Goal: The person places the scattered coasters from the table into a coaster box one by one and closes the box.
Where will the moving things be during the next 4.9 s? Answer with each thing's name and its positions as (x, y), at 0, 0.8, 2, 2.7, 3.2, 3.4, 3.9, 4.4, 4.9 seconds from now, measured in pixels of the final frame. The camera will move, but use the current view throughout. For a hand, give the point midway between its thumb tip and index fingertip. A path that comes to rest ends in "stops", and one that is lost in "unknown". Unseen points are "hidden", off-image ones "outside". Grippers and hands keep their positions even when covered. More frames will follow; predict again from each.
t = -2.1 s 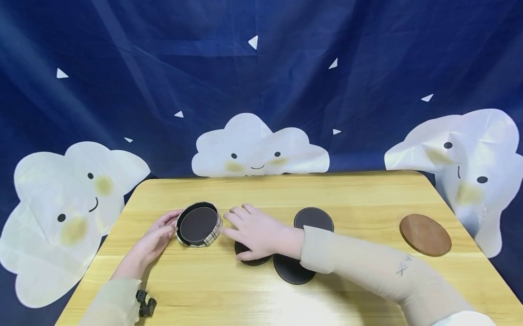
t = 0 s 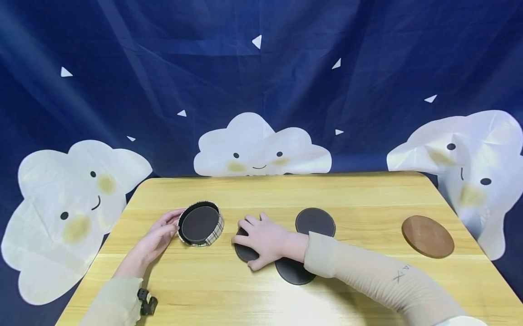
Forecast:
round black coaster: (251, 244) (221, 223) (198, 222) stops
right hand: (238, 255) (208, 230) (184, 229) (183, 231) (185, 231) (187, 231) (208, 236) (234, 251) (263, 263)

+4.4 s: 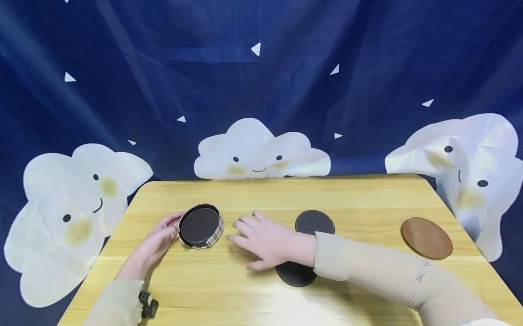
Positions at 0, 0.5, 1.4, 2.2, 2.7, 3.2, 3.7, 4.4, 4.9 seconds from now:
round black coaster: (297, 270) (297, 270) (296, 269) (295, 268) (294, 267) (284, 259) (268, 249) (238, 234) (219, 221)
right hand: (235, 254) (263, 265) (279, 275) (280, 275) (279, 275) (270, 267) (253, 258) (224, 241) (206, 228)

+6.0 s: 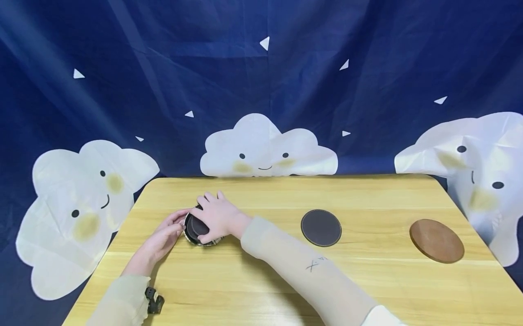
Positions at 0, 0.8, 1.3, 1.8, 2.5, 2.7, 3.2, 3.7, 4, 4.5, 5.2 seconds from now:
right hand: (192, 227) (190, 227) (189, 229) (205, 225) (229, 222) (239, 224) (270, 230) (292, 230) (300, 230) (307, 232) (307, 232)

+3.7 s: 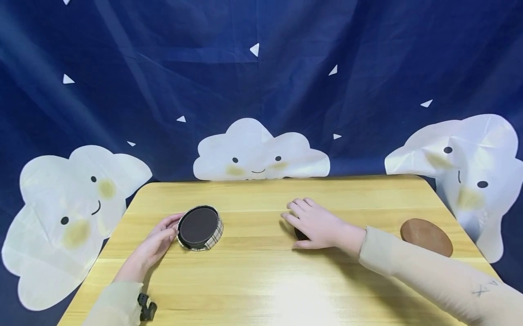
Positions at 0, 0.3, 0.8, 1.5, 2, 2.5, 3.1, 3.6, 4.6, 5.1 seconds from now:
round black coaster: (311, 229) (311, 229) (313, 230) (310, 229) (309, 228) (308, 228) (301, 226) (280, 223) (235, 213) (216, 215)
right hand: (285, 232) (293, 232) (300, 234) (300, 234) (299, 233) (300, 234) (292, 233) (272, 228) (227, 220) (206, 222)

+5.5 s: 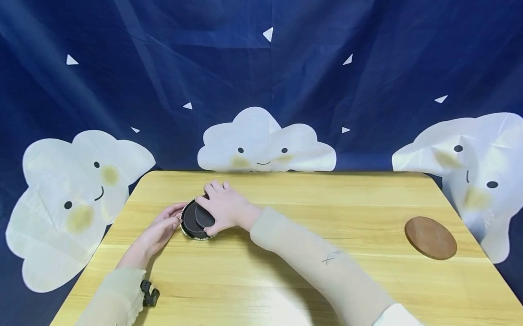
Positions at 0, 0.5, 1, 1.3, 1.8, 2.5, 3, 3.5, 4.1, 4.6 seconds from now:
round black coaster: (212, 212) (203, 216) stops
right hand: (200, 218) (191, 223) (188, 222) (187, 222) (189, 221) (216, 199) (244, 191) (292, 189) (351, 192) (387, 202)

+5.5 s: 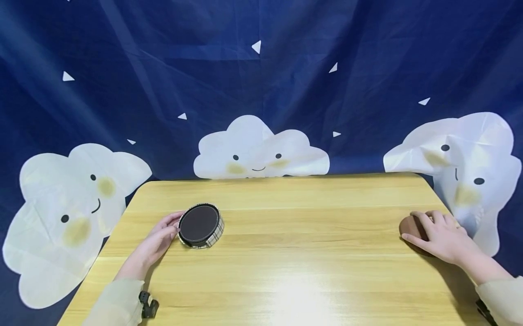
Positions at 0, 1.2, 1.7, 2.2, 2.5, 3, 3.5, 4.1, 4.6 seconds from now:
round brown box lid: (423, 235) (423, 232) (412, 226) (390, 216) (373, 208) (347, 202) (320, 202) (287, 207) (260, 213)
right hand: (410, 226) (408, 228) (399, 222) (377, 212) (361, 205) (337, 200) (309, 201) (274, 207) (247, 215)

